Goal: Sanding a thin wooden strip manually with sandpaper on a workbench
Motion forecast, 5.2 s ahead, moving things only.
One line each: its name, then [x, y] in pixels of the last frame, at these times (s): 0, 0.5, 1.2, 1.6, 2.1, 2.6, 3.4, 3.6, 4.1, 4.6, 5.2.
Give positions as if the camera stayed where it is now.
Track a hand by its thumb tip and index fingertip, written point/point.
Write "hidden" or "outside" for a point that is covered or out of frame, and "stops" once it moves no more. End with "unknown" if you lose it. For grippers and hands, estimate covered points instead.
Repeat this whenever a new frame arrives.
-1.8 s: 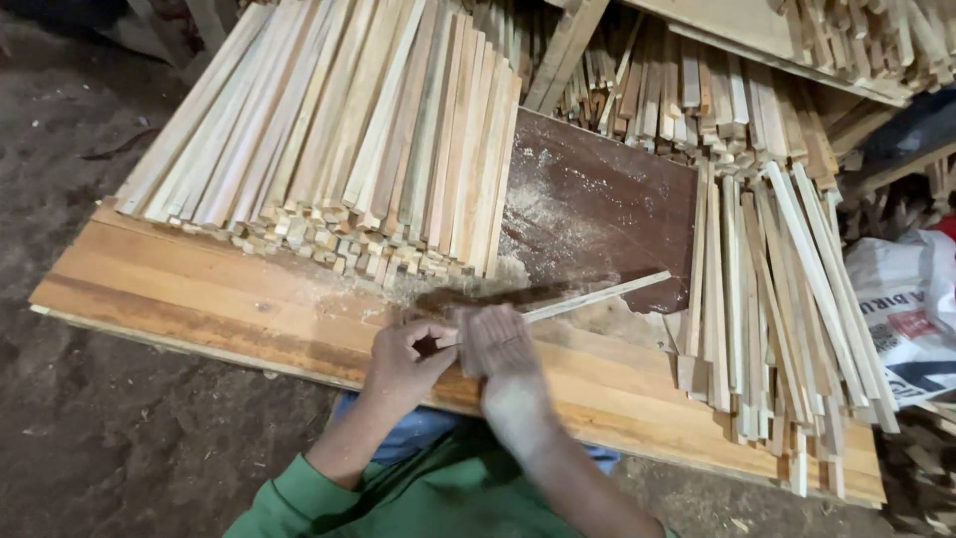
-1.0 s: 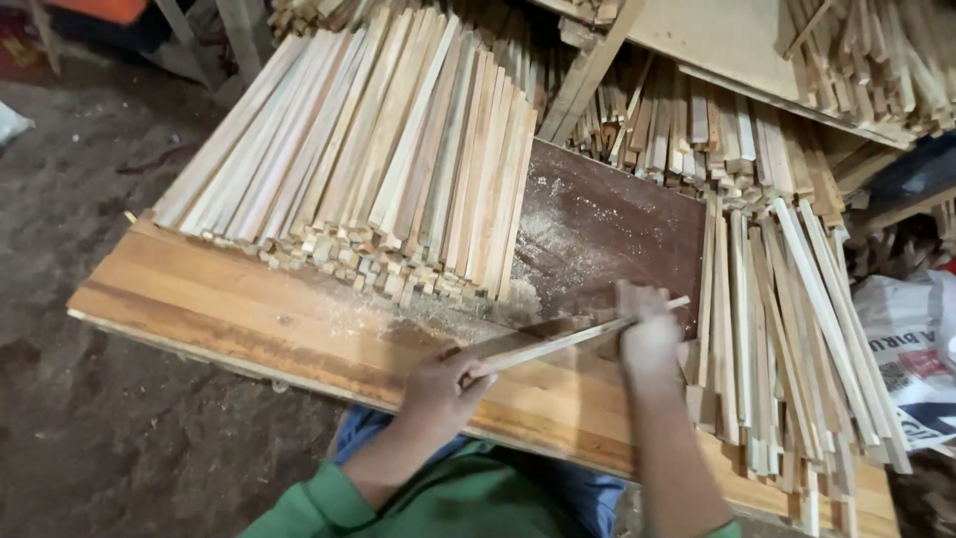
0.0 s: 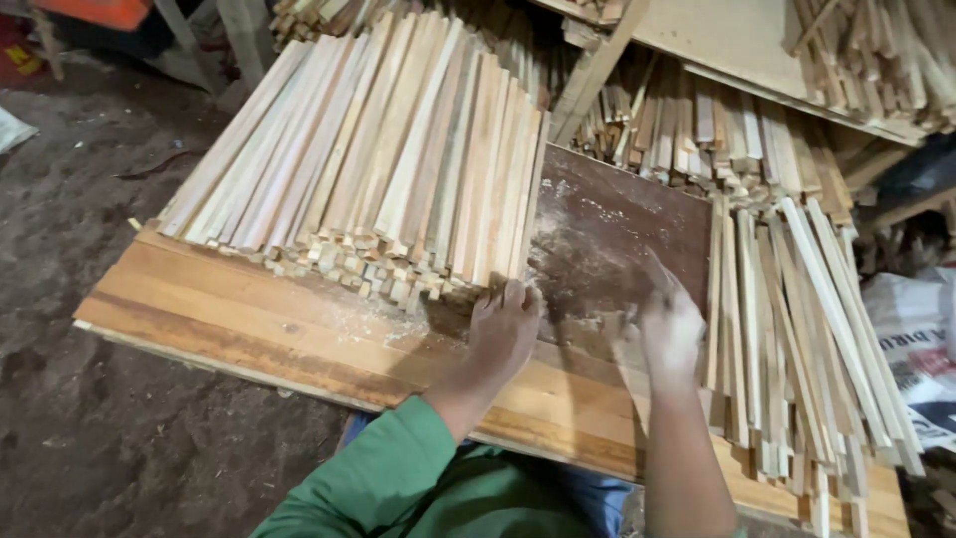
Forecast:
brown sandpaper piece: [657, 278] [651, 329] [651, 316] [488, 385] [493, 366] [519, 347] [517, 348] [595, 313] [532, 344] [485, 374] [632, 317]
thin wooden strip: hidden [677, 278] [603, 345] [585, 341] [583, 337] [582, 337] [584, 335] [581, 331] [589, 331] [589, 338] [595, 332]
left hand: [538, 310]/[535, 294] [640, 387]/[624, 350] [506, 385]/[504, 372] [473, 382]/[477, 376] [483, 380]/[479, 368] [478, 382]/[474, 370] [481, 375]/[470, 358] [481, 379]/[465, 367] [487, 377]/[452, 393] [475, 372]/[447, 387] [495, 362]/[480, 345]
right hand: [653, 298]/[656, 268] [657, 346]/[655, 328] [665, 339]/[662, 296] [502, 386]/[504, 348] [526, 382]/[506, 338] [536, 384]/[531, 330] [542, 378]/[527, 333] [638, 337]/[612, 297] [562, 361]/[543, 330] [521, 384]/[498, 349] [627, 339]/[621, 306]

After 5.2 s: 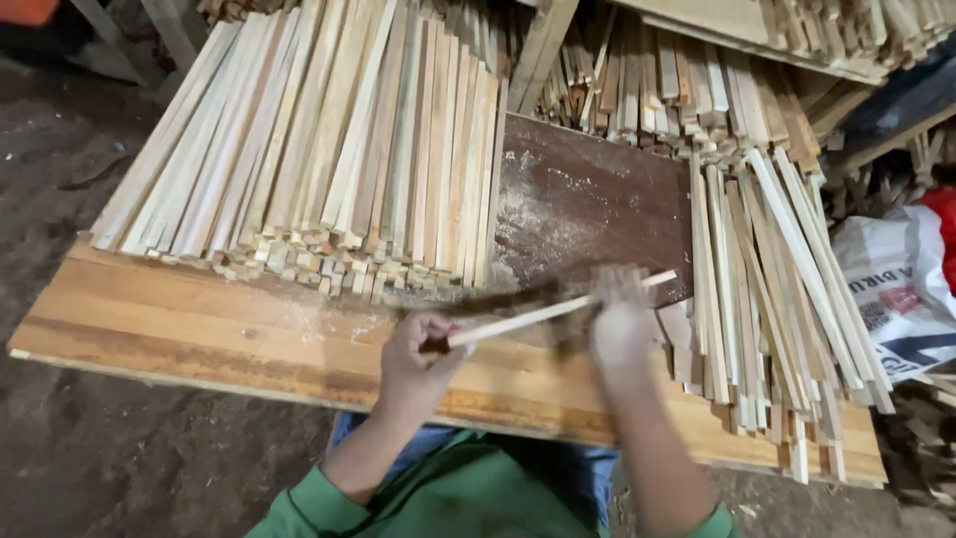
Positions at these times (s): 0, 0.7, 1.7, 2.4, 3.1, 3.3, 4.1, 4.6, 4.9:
brown sandpaper piece: [605, 287] [464, 349] [589, 294] [634, 243] [570, 210] [680, 272] [694, 273] [616, 293] [614, 301]
thin wooden strip: [562, 308] [562, 312] [563, 317] [548, 296] [486, 172] [491, 183] stops
thin wooden strip: hidden hidden hidden hidden hidden [694, 240] [691, 250] [589, 282] [598, 282]
left hand: [465, 348]/[448, 331] [464, 359]/[442, 346] [471, 362]/[448, 367] [483, 338]/[481, 341] [512, 288]/[503, 300] [542, 309]/[527, 318] [588, 372]/[586, 366] [549, 369]/[539, 351] [553, 374]/[546, 350]
right hand: [601, 309]/[593, 277] [491, 348]/[478, 314] [589, 331]/[600, 279] [644, 266]/[632, 230] [577, 229]/[573, 215] [687, 287]/[689, 282] [691, 292]/[699, 281] [578, 300]/[597, 289] [576, 291]/[591, 291]

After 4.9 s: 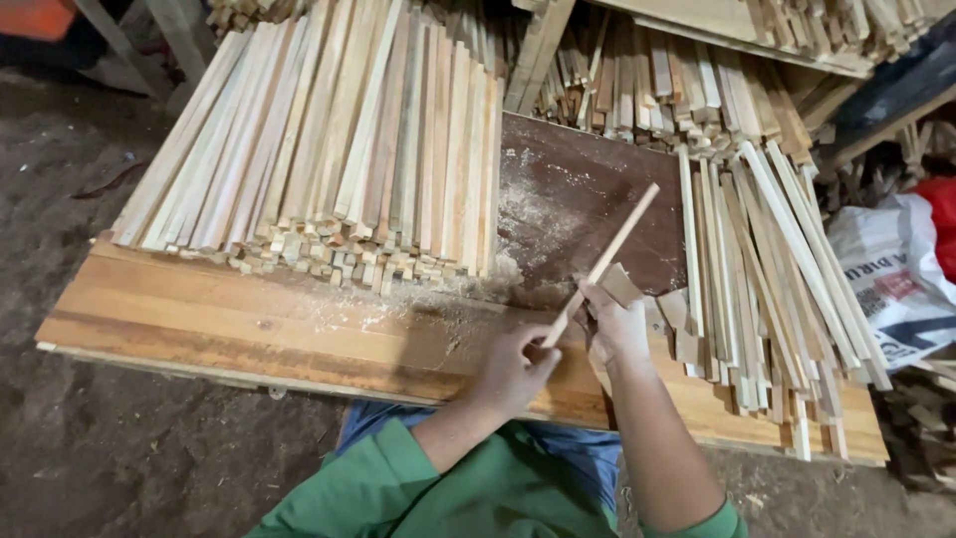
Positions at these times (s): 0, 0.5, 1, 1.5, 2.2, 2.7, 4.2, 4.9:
brown sandpaper piece: [617, 285] [635, 260] [504, 309] [453, 351] [570, 287] [517, 313] [637, 262] [627, 260]
thin wooden strip: [600, 266] [543, 302] [540, 301] [545, 306] [539, 303] [549, 305] [549, 290] [553, 298]
left hand: [559, 355]/[552, 333] [474, 347]/[467, 333] [461, 338]/[455, 327] [449, 347]/[452, 339] [464, 340]/[463, 331] [463, 344]/[458, 328] [468, 328]/[460, 318] [467, 346]/[451, 336]
right hand: [580, 277]/[594, 276] [644, 285]/[638, 245] [522, 330]/[501, 294] [480, 356]/[464, 315] [553, 319]/[548, 293] [543, 332]/[528, 296] [642, 281]/[642, 246] [629, 288]/[615, 253]

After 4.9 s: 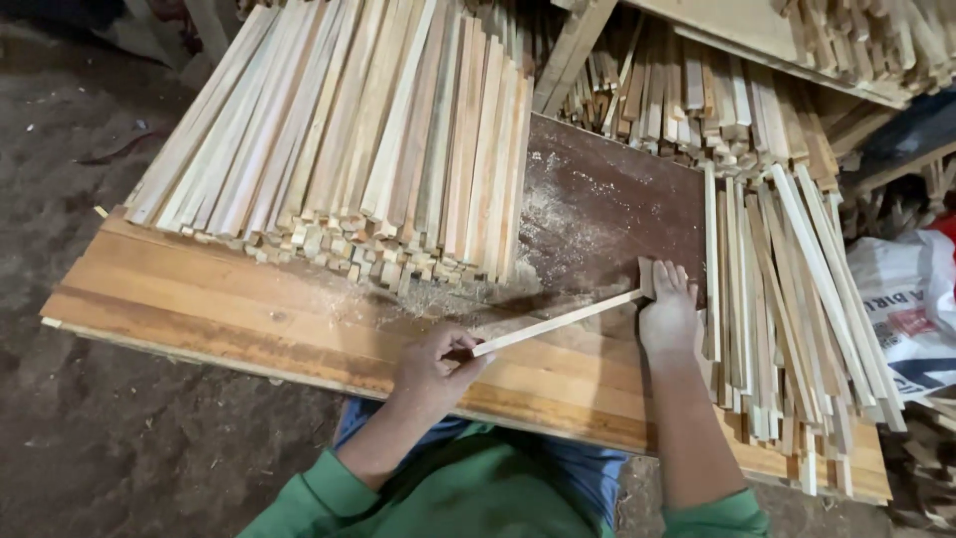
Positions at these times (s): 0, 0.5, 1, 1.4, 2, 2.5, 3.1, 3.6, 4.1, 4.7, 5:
brown sandpaper piece: [647, 278] [644, 279] [604, 287] [651, 276] [643, 279] [535, 168] [509, 168] [683, 252] [688, 254] [582, 247] [548, 269]
thin wooden strip: [575, 315] [575, 316] [570, 309] [577, 306] [576, 314] [521, 178] [516, 174] [526, 192] stops
thin pale wooden strip: [711, 262] [711, 262] [711, 262] [711, 262] [711, 262] [711, 262] [711, 262] [711, 262] [718, 248] [573, 249] [536, 253]
left hand: [481, 356]/[466, 344] [483, 359]/[459, 320] [479, 356]/[456, 325] [487, 339]/[476, 328] [490, 363]/[488, 352] [510, 253]/[507, 260] [515, 281]/[511, 293] [577, 332]/[564, 328] [595, 347]/[593, 341] [584, 339]/[568, 336] [558, 356]/[545, 342]
right hand: [647, 306]/[635, 270] [646, 287]/[643, 271] [607, 311]/[599, 274] [658, 292]/[658, 259] [642, 287]/[630, 264] [547, 196]/[544, 162] [522, 192]/[508, 158] [692, 261]/[692, 253] [704, 271]/[708, 270] [578, 268]/[579, 254] [542, 280]/[547, 272]

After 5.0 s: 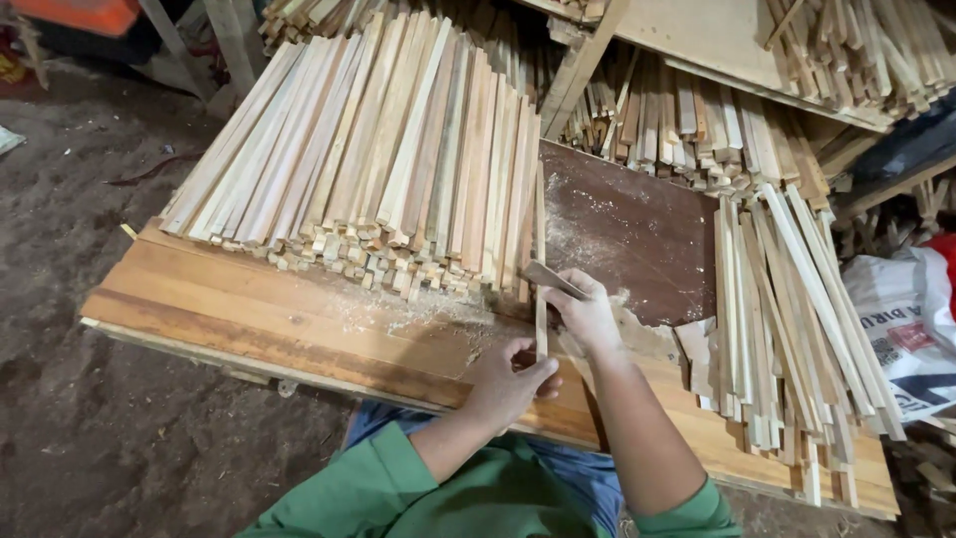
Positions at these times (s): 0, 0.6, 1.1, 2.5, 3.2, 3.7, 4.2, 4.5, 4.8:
brown sandpaper piece: [553, 279] [627, 299] [615, 296] [492, 366] [528, 343] [545, 319] [627, 308] [593, 311] [654, 303]
thin pale wooden strip: [541, 257] [591, 304] [590, 297] [589, 303] [573, 302] [576, 311] [571, 308] [570, 304] [559, 299]
left hand: [563, 361]/[550, 349] [517, 348]/[513, 329] [508, 349]/[506, 331] [501, 351]/[505, 336] [479, 349]/[454, 334] [482, 356]/[456, 354] [481, 352]/[455, 350] [486, 357]/[482, 343] [484, 339]/[476, 324]
right hand: [547, 290]/[552, 282] [636, 317]/[635, 289] [615, 310]/[601, 300] [574, 369]/[565, 330] [654, 319]/[656, 283] [559, 358]/[551, 313] [640, 320]/[626, 287] [607, 341]/[597, 306] [658, 323]/[659, 290]

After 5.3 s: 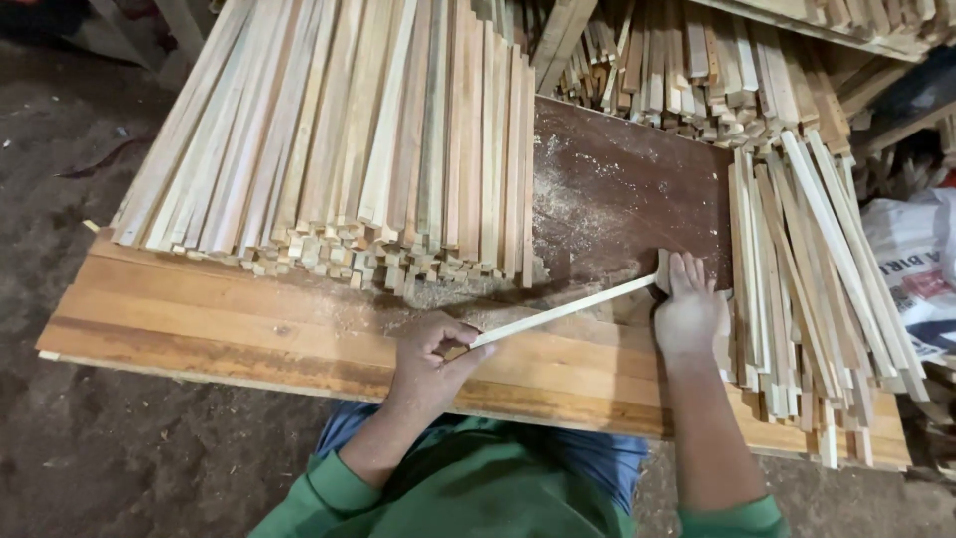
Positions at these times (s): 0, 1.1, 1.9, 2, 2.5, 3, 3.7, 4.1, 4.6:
brown sandpaper piece: [663, 271] [657, 261] [672, 274] [593, 298] [651, 203] [529, 168] [719, 267] [651, 265] [629, 287]
thin pale wooden strip: [571, 308] [580, 296] [595, 315] [598, 318] [595, 210] [520, 162] [515, 169] stops
thin wooden strip: hidden hidden hidden hidden hidden hidden [718, 238] [623, 224] [604, 318]
left hand: [488, 349]/[464, 340] [487, 334]/[472, 326] [499, 357]/[478, 361] [499, 359]/[480, 360] [533, 300]/[531, 310] [523, 283]/[518, 287] [617, 364]/[610, 354] [620, 355]/[592, 313] [518, 359]/[520, 339]
right hand: [669, 301]/[668, 261] [665, 284]/[666, 247] [662, 309]/[658, 268] [601, 333]/[584, 291] [641, 218]/[645, 188] [538, 184]/[527, 158] [723, 292]/[731, 289] [616, 298]/[626, 280] [644, 307]/[632, 268]

